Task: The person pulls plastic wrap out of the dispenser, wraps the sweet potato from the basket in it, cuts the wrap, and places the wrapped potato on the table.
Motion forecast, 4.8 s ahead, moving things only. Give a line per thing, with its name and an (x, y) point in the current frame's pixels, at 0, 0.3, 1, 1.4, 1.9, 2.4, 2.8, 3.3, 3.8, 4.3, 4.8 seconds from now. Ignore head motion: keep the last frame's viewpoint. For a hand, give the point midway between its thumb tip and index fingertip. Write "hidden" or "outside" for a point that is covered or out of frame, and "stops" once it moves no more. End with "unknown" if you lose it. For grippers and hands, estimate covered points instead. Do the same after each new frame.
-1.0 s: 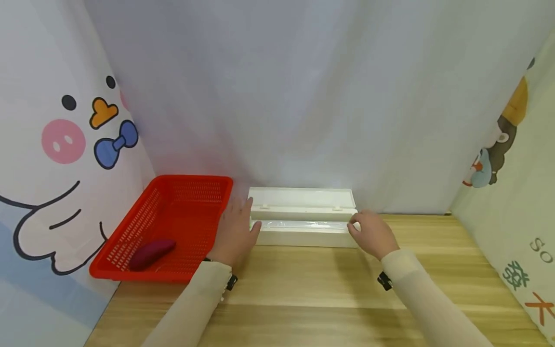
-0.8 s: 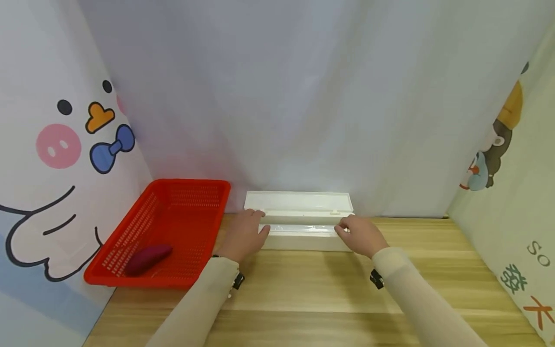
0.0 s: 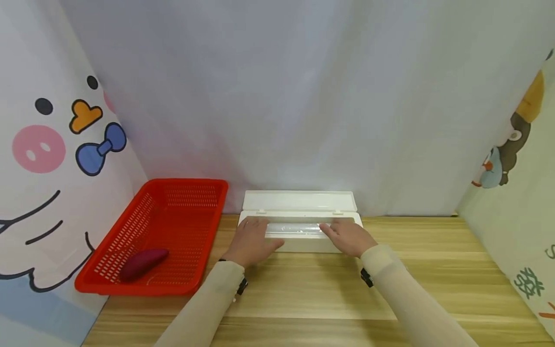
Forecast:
left hand: (273, 227) (273, 226) (271, 224) (268, 221) (268, 217) (278, 220) (284, 223) (278, 217) (279, 216) (273, 217) (274, 216)
right hand: (317, 225) (325, 227) (328, 224) (327, 221) (322, 210) (316, 215) (314, 216) (314, 217) (322, 224) (324, 227) (332, 225)

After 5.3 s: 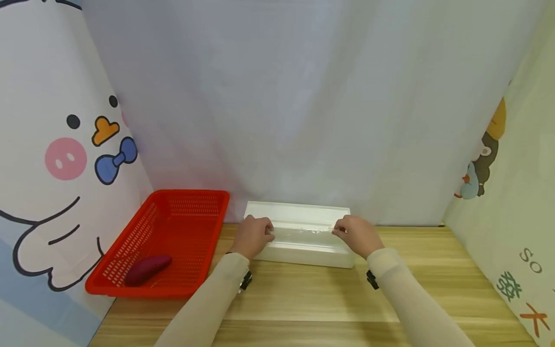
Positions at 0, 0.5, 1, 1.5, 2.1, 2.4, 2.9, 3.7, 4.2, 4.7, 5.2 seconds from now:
clear plastic wrap sheet: (303, 235) (298, 233) (297, 234) (298, 233) (298, 223) (298, 220) (298, 217) (297, 215) stops
left hand: (269, 230) (260, 227) (253, 222) (255, 225) (254, 214) (252, 210) (251, 202) (249, 197) (249, 195) stops
right hand: (327, 231) (328, 228) (330, 230) (332, 234) (333, 215) (333, 209) (335, 205) (334, 200) (334, 197) stops

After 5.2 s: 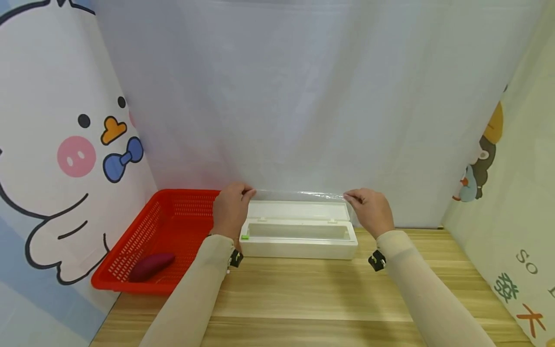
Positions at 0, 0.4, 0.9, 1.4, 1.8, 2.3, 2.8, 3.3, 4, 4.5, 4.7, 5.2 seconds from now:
clear plastic wrap sheet: (299, 212) (300, 211) (301, 208) (301, 207) (301, 205) (301, 204) (300, 202) (301, 203) (302, 202) (302, 198) stops
left hand: (253, 191) (253, 189) (254, 186) (255, 184) (255, 181) (254, 179) (254, 179) (256, 179) (256, 176) (255, 170) stops
right hand: (337, 195) (337, 193) (340, 188) (341, 188) (342, 185) (342, 182) (343, 182) (343, 185) (342, 182) (343, 177) (343, 174) (346, 171)

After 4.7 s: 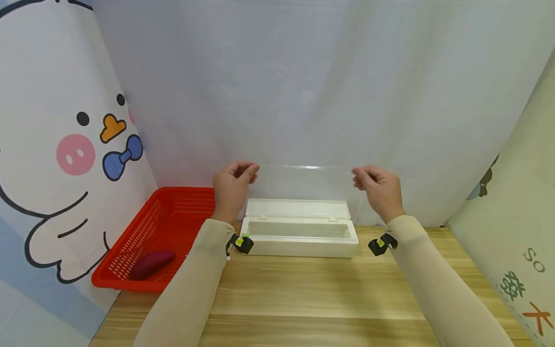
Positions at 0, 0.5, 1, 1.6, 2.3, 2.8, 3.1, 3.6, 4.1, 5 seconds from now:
clear plastic wrap sheet: (304, 196) (305, 194) (303, 200) (306, 238) (301, 291) (299, 297) (300, 299) (302, 298) (299, 297) (300, 289)
left hand: (255, 166) (257, 166) (255, 178) (254, 238) (250, 325) (245, 341) (250, 338) (250, 302) (240, 246) (262, 314)
right hand: (345, 173) (348, 170) (351, 177) (362, 229) (345, 320) (341, 346) (340, 345) (343, 294) (351, 251) (325, 318)

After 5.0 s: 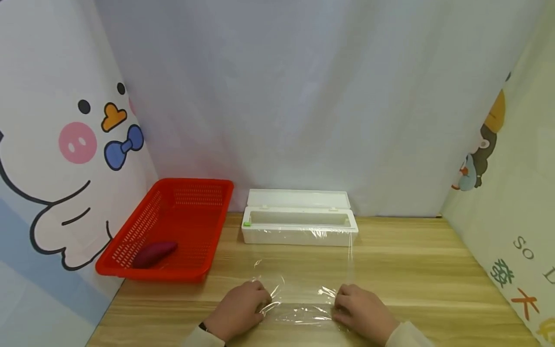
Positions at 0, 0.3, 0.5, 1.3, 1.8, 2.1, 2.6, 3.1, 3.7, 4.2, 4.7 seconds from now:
left hand: (265, 301) (262, 307) (262, 309) (261, 308) (263, 306) (264, 306) (263, 300) (262, 299) (261, 303) (259, 305) (259, 276)
right hand: (327, 304) (329, 310) (331, 312) (340, 314) stops

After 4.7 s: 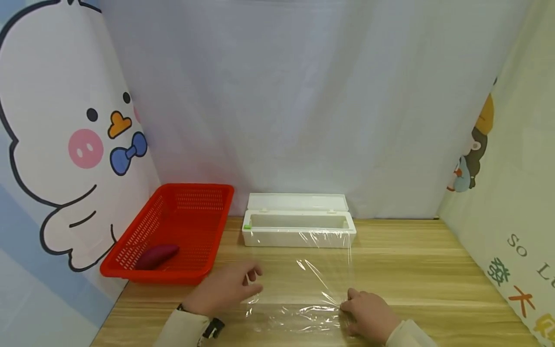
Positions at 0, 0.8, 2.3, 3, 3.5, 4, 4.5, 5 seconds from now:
purple sweet potato: (156, 256) (172, 247) (174, 252) (175, 251) (180, 205) (209, 235) (224, 248) (236, 250)
left hand: (259, 276) (181, 234) (177, 244) (177, 247) (187, 206) (211, 228) (229, 240) (239, 240)

